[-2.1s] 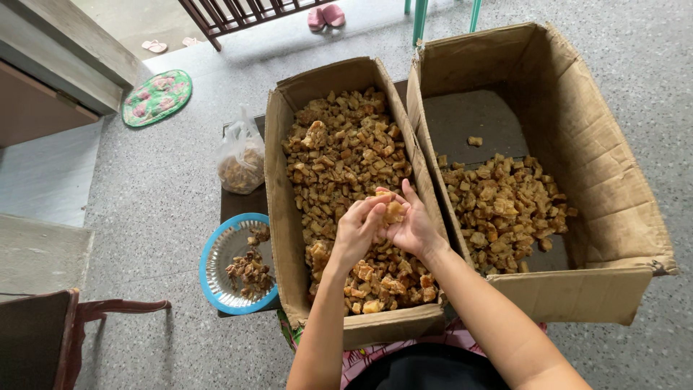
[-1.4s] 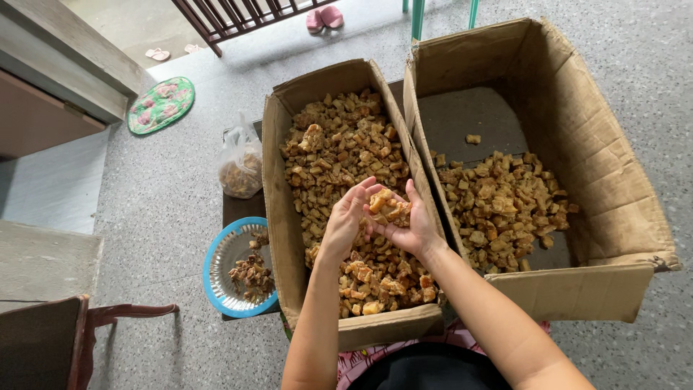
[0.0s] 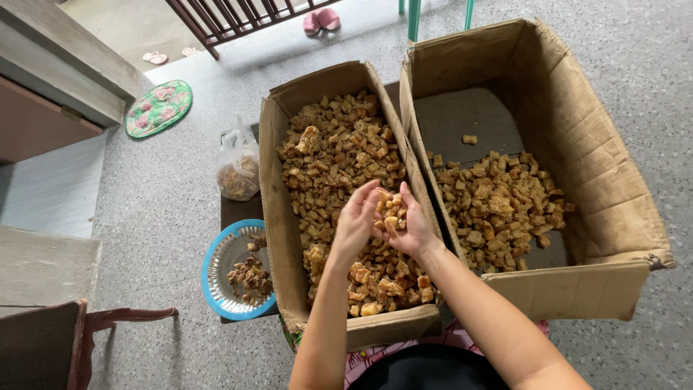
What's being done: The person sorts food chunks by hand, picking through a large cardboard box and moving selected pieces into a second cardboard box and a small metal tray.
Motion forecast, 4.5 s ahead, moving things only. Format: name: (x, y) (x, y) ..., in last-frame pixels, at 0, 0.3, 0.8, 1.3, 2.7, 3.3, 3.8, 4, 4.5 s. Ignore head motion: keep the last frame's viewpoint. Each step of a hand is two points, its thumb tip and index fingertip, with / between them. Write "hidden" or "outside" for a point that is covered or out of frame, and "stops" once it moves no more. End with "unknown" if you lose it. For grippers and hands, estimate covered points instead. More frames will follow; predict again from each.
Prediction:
handful of golden fried chunks: hidden hidden hidden hidden (346, 225) (359, 225) (367, 221) stops
left hand: (378, 197)/(378, 182) (346, 213)/(342, 181) (343, 202)/(351, 198) (382, 208)/(381, 197) (349, 229)/(351, 219) (313, 216)/(350, 204) (351, 221)/(355, 207) (365, 226)/(363, 213) (349, 235)/(338, 201)
right hand: (403, 186)/(376, 192) (404, 185)/(383, 188) (391, 191)/(378, 192) (396, 188)/(371, 192) (370, 202)/(363, 203) (379, 204)/(369, 209) (375, 214)/(366, 210) (368, 217)/(362, 214) (380, 205)/(369, 209)

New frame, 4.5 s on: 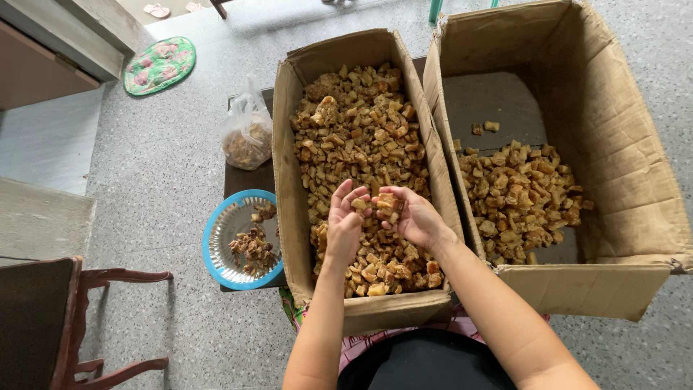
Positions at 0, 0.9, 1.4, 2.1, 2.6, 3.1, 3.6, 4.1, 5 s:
handful of golden fried chunks: (381, 205) (377, 213) (394, 205) (382, 202) (366, 199) (382, 208) (380, 207) (376, 203) (371, 206)
left hand: (361, 216)/(352, 180) (365, 204)/(374, 198) (384, 207)/(386, 197) (371, 203)/(372, 191) (358, 199)/(355, 182) (374, 209)/(369, 192) (349, 199)/(348, 185) (368, 210)/(359, 186) (355, 200)/(362, 196)
right hand: (395, 188)/(384, 191) (381, 199)/(375, 205) (399, 185)/(392, 189) (416, 172)/(407, 170) (380, 202)/(372, 195) (385, 188)/(376, 199) (386, 203)/(381, 202) (379, 199)/(370, 198) (376, 199)/(364, 201)

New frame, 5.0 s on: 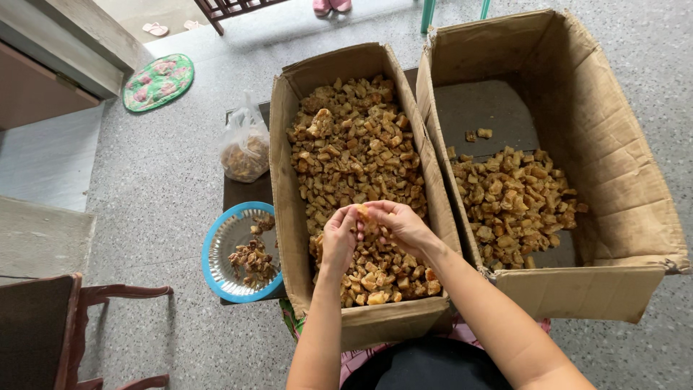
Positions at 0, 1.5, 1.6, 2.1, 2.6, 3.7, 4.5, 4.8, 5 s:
handful of golden fried chunks: (367, 214) (396, 209) (393, 210) (412, 196) (409, 200) (376, 219) (378, 221) (374, 222) (372, 224)
left hand: (351, 209)/(359, 205) (397, 214)/(402, 197) (383, 203)/(392, 185) (425, 286)/(444, 277) (397, 254)/(407, 238) (357, 212)/(365, 205) (367, 216)/(366, 208) (357, 211)/(365, 213) (351, 211)/(359, 215)
right hand: (372, 207)/(361, 210) (404, 179)/(380, 191) (408, 180)/(383, 189) (425, 174)/(412, 177) (427, 176)/(412, 177) (381, 202)/(371, 205) (379, 204)/(370, 211) (371, 214)/(362, 215) (367, 220)/(358, 215)

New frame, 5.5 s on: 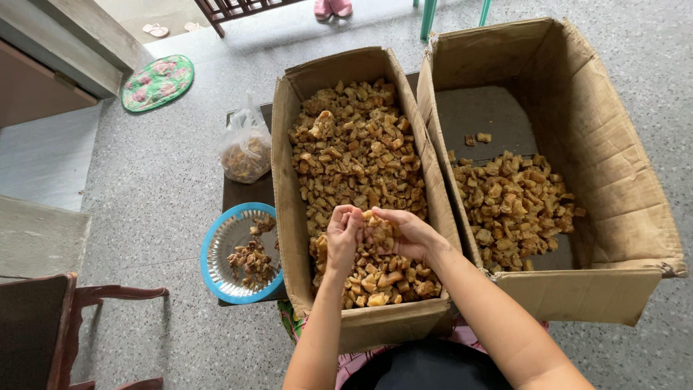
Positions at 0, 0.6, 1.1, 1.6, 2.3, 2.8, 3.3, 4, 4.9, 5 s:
handful of golden fried chunks: (378, 230) (374, 230) (378, 226) (384, 215) (396, 214) (512, 175) hidden hidden hidden hidden
left hand: (355, 213)/(359, 216) (359, 211)/(366, 220) (333, 207)/(342, 219) (354, 205)/(363, 214) (355, 203)/(354, 193) (351, 307)/(338, 260) (354, 306)/(350, 269) (356, 201)/(372, 197) (342, 192)/(361, 183) (347, 188)/(367, 180)
right hand: (374, 207)/(364, 218) (370, 214)/(363, 224) (377, 205)/(363, 211) (401, 187)/(376, 195) (399, 188)/(380, 191) (519, 149)/(522, 139) (424, 174)/(426, 161) (406, 180)/(389, 183) (408, 184)/(386, 196) (409, 184)/(383, 196)

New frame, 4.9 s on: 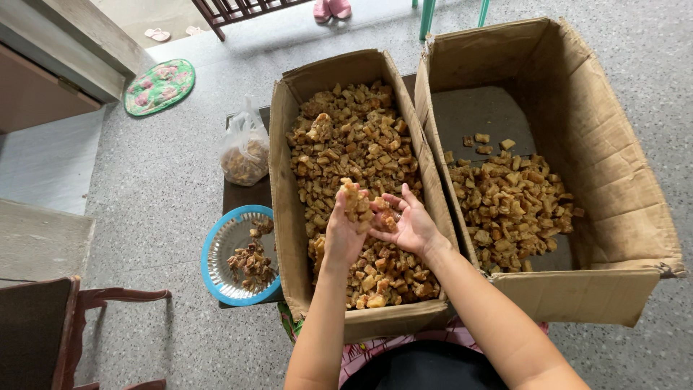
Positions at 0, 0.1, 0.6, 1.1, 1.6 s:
clump of golden fried chunks: (358, 205) (360, 199) (373, 197) (371, 205) (373, 210)
left hand: (338, 195)/(358, 187) (344, 191)/(363, 183) (352, 188)/(373, 178) (338, 198)/(346, 188) (362, 211)/(358, 192)
right hand: (405, 187)/(383, 198) (405, 186)/(380, 198) (402, 185)/(383, 197) (406, 183)/(397, 194) (387, 193)/(375, 202)

